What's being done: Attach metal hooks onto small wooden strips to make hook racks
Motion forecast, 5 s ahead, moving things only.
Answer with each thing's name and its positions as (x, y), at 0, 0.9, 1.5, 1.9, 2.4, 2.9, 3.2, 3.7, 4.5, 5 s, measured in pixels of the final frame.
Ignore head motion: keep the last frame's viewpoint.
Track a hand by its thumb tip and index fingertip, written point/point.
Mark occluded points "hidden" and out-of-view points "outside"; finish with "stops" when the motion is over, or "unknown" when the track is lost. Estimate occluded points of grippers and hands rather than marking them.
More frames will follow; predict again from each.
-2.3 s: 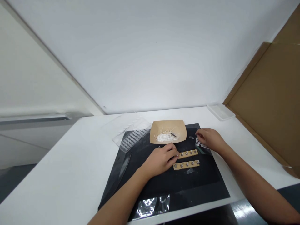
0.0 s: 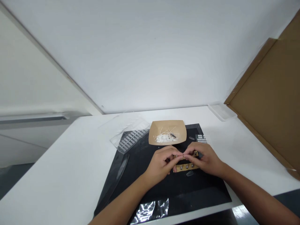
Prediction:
right hand: (185, 156)/(185, 157) (187, 162)/(189, 164) (187, 155)/(186, 156) (186, 153)/(187, 155) (187, 152)/(187, 155) (185, 154)/(186, 156) (185, 154)/(186, 157) (184, 155)/(186, 158) (187, 155)/(187, 156) (202, 136)/(203, 138)

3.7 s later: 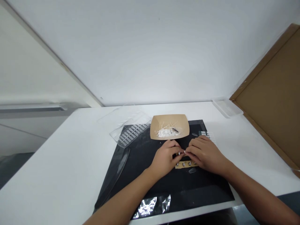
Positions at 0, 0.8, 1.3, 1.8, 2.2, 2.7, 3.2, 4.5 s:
clear sheet of white adhesive dots: (205, 135) (205, 135) (205, 135) (207, 141) (207, 142) (208, 143) (207, 142) (209, 137)
left hand: (184, 153)/(185, 154) (184, 155)/(186, 152) (185, 155)/(187, 155) (186, 155)/(186, 156) (185, 154)/(187, 154) (185, 154)/(187, 154) (185, 154)/(187, 154) (187, 160)/(192, 154)
right hand: (187, 152)/(189, 155) (190, 152)/(191, 153) (206, 133)/(207, 135) (202, 138)/(202, 136) (202, 138)/(201, 137) (203, 139)/(203, 139) (202, 139)/(205, 138) (195, 164)/(198, 163)

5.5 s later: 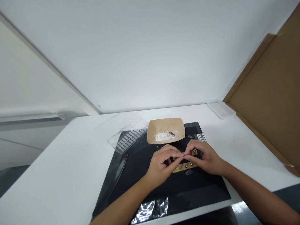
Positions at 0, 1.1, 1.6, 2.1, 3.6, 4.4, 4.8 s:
small white adhesive dot: (184, 156) (185, 155) (189, 150) (187, 151) (186, 152) stops
left hand: (182, 158)/(185, 157) (184, 158)/(185, 157) (183, 156)/(186, 153) (184, 157)/(187, 153) (186, 155)/(185, 152) stops
right hand: (185, 157)/(187, 157) (185, 154)/(188, 158) (190, 149)/(193, 152) (188, 150)/(190, 153) (186, 152)/(188, 153) (189, 145)/(190, 145) (201, 142)/(201, 142)

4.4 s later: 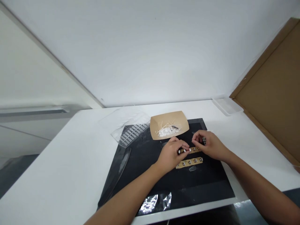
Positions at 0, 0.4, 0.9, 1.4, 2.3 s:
clear sheet of white adhesive dots: (204, 139) (204, 139) (210, 139) (211, 141) (213, 141)
right hand: (194, 142)/(194, 142) (205, 138)/(206, 139) (204, 139)/(203, 139) (204, 139)/(204, 140) (206, 138)/(206, 141)

